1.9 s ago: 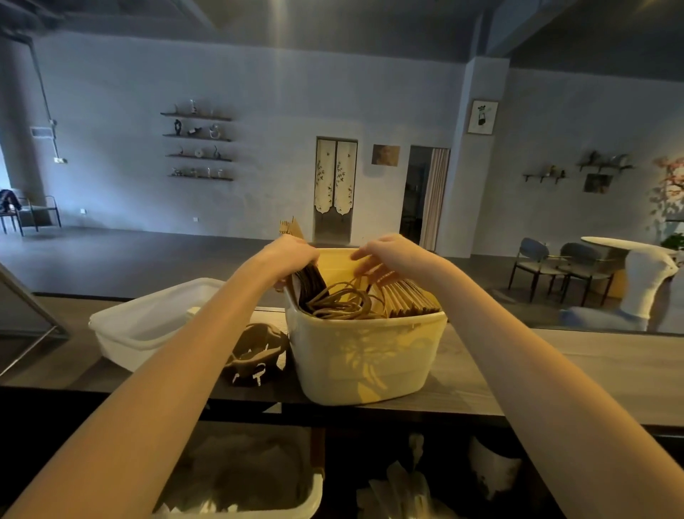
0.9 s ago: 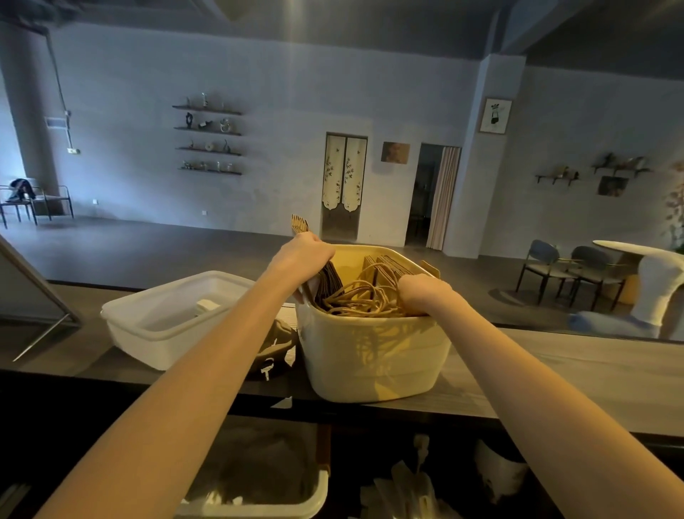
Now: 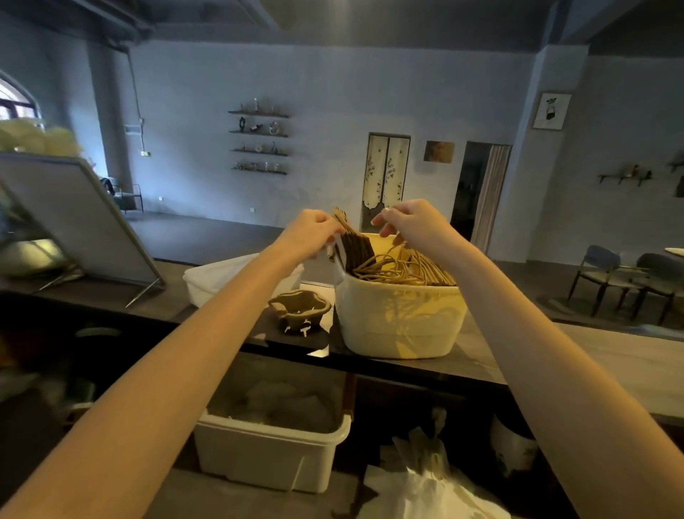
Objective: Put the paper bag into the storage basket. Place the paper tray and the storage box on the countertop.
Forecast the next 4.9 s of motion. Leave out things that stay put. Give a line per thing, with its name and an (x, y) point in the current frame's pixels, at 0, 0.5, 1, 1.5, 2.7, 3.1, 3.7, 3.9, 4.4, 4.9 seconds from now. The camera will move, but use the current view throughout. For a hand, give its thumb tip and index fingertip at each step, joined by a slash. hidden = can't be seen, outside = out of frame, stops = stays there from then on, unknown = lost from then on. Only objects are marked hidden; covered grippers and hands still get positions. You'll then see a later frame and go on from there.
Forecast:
brown pulp cup tray: hidden outside outside outside (267, 304) (288, 285) (286, 302) (281, 302) (286, 304) (286, 304)
shallow translucent storage box: (224, 280) (224, 280) (224, 280) (224, 280) (224, 280) (224, 280) (224, 280) (224, 280) (220, 290) (208, 275)
left hand: (340, 218)/(342, 230) (213, 362)/(227, 374) outside outside (234, 274)/(233, 285) (249, 268)/(253, 272) (258, 292)/(258, 296) (247, 286)/(251, 289) (204, 285)/(191, 292) (191, 278)/(185, 294)
right hand: (380, 207)/(371, 218) (276, 339)/(261, 347) outside outside (279, 299)/(283, 307) (291, 278)/(302, 287) (288, 295)/(295, 304) (280, 289)/(286, 284) (205, 297)/(221, 286) (198, 299)/(204, 293)

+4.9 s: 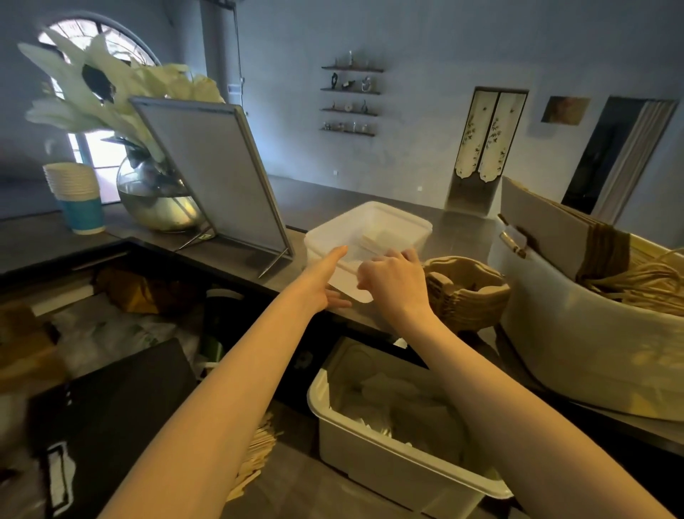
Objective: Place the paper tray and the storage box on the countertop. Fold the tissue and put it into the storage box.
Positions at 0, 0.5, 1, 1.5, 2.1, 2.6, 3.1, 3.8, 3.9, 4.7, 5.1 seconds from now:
shallow translucent storage box: (367, 246) (361, 233) (390, 249) (518, 421) outside outside outside outside stops
left hand: (351, 249)/(335, 264) (310, 218)/(300, 225) (275, 192)/(285, 229) (355, 330)/(371, 350) (349, 488)/(362, 480) outside outside outside outside outside outside
right hand: (356, 274)/(360, 267) (410, 207)/(414, 179) (503, 233)/(480, 243) outside/(676, 439) outside outside outside outside outside outside outside

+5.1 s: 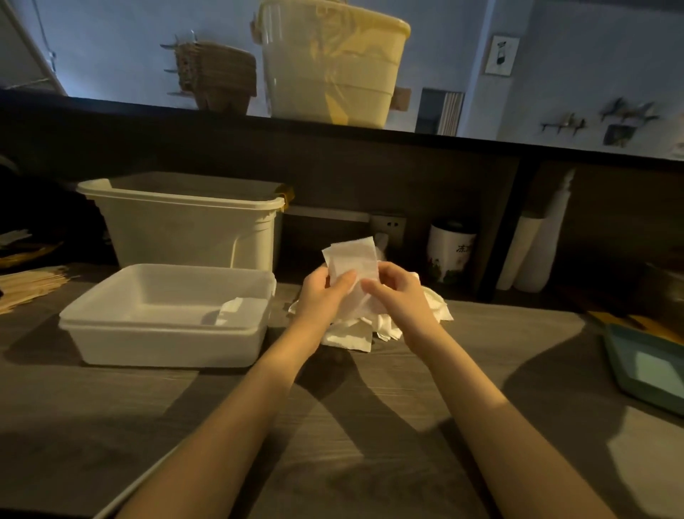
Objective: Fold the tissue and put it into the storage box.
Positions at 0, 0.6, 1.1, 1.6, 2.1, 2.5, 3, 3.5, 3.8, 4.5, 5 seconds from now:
white tissue: (354, 273) (370, 306) (361, 310) (343, 296) (338, 293) (335, 293) hidden hidden hidden hidden hidden
white tissue: hidden hidden hidden (403, 300) (423, 298) (406, 274) (370, 297) (368, 305) (370, 306) (340, 291) (336, 294)
left hand: (352, 266)/(346, 261) (374, 292)/(363, 272) (366, 287)/(364, 282) (332, 270)/(331, 272) (323, 275)/(323, 270) (322, 272)/(324, 271) (346, 274)/(367, 277) (368, 298)/(365, 282) (370, 297)/(363, 278) (333, 271)/(329, 270) (330, 273)/(326, 270)
right hand: (359, 277)/(359, 266) (368, 283)/(375, 265) (376, 279)/(381, 261) (397, 311)/(403, 285) (416, 286)/(416, 284) (428, 252)/(428, 248) (390, 269)/(388, 267) (387, 275)/(393, 266) (379, 283)/(391, 265) (397, 295)/(402, 271) (389, 298)/(397, 289)

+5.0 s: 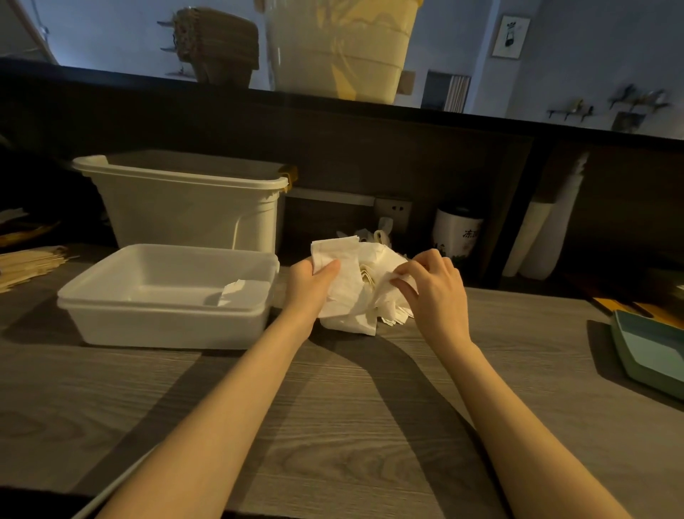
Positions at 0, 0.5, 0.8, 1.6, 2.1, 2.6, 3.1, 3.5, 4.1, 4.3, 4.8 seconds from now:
white tissue: (341, 277) (360, 260) (355, 239) (353, 247) hidden hidden hidden hidden hidden hidden hidden
white tissue: (400, 278) (409, 233) (380, 272) (372, 283) (372, 281) (399, 268) (375, 282) (379, 290) (380, 285) (374, 286) (381, 284)
left hand: (336, 255)/(331, 253) (351, 240)/(352, 244) (349, 245)/(355, 249) (347, 257)/(353, 260) (377, 290)/(365, 260) (371, 284)/(377, 270) (364, 253)/(375, 260) (374, 293)/(370, 270) (376, 280)/(371, 262) (372, 274)/(365, 261) (367, 278)/(359, 255)
right hand: (395, 282)/(403, 273) (425, 232)/(431, 220) (404, 258)/(420, 228) (391, 267)/(386, 255) (395, 268)/(397, 254) (411, 260)/(429, 243) (389, 276)/(396, 252) (388, 266)/(413, 239) (374, 289)/(374, 281) (388, 261)/(376, 272) (392, 268)/(392, 274)

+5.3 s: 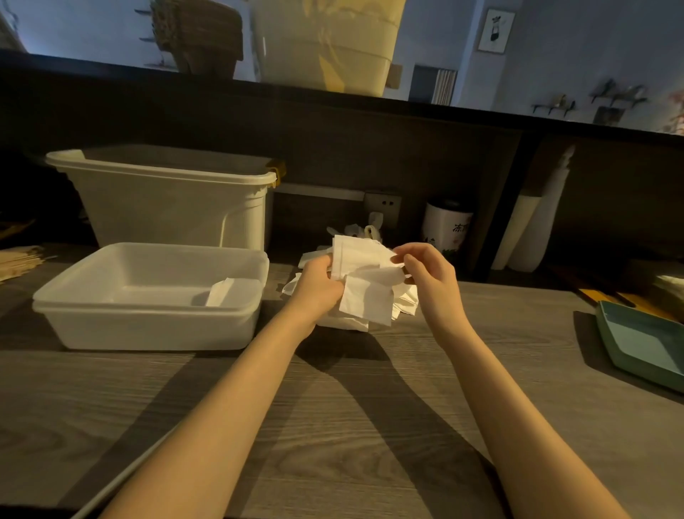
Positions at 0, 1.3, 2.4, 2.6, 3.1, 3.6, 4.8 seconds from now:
white tissue: (368, 281) (374, 294) (366, 285) (373, 279) (377, 279) (381, 282) (334, 270)
left hand: (356, 273)/(348, 253) (376, 282)/(382, 258) (362, 262)/(357, 257) (348, 249)/(349, 253) (377, 258)/(379, 254) (387, 292)/(383, 260) (327, 255)/(335, 242)
right hand: (406, 255)/(394, 251) (380, 282)/(375, 282) (381, 256)/(371, 274) (375, 267)/(377, 258) (373, 273)/(391, 237) (381, 279)/(391, 254) (401, 276)/(418, 269)

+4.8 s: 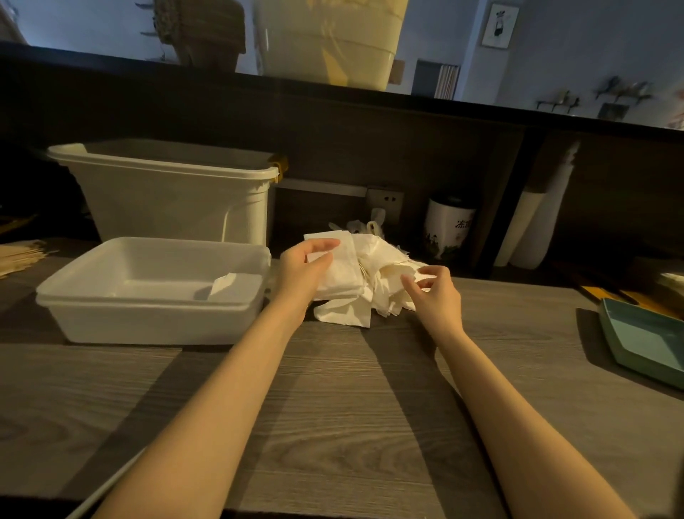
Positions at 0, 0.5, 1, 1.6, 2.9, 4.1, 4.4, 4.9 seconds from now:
white tissue: (400, 285) (401, 283) (415, 254) (387, 282) (364, 267) (378, 289) stops
left hand: (328, 250)/(337, 238) (333, 251)/(342, 243) (345, 241)/(352, 242) (378, 258)/(386, 270) (370, 273)/(360, 252) (380, 281)/(388, 248) (377, 263)/(363, 238) (370, 254)/(376, 258)
right hand: (403, 272)/(420, 265) (419, 263)/(422, 261) (443, 230)/(436, 229) (413, 245)/(413, 242) (377, 263)/(376, 264) (400, 252)/(400, 247) (391, 256)/(396, 251) (386, 259)/(394, 256)

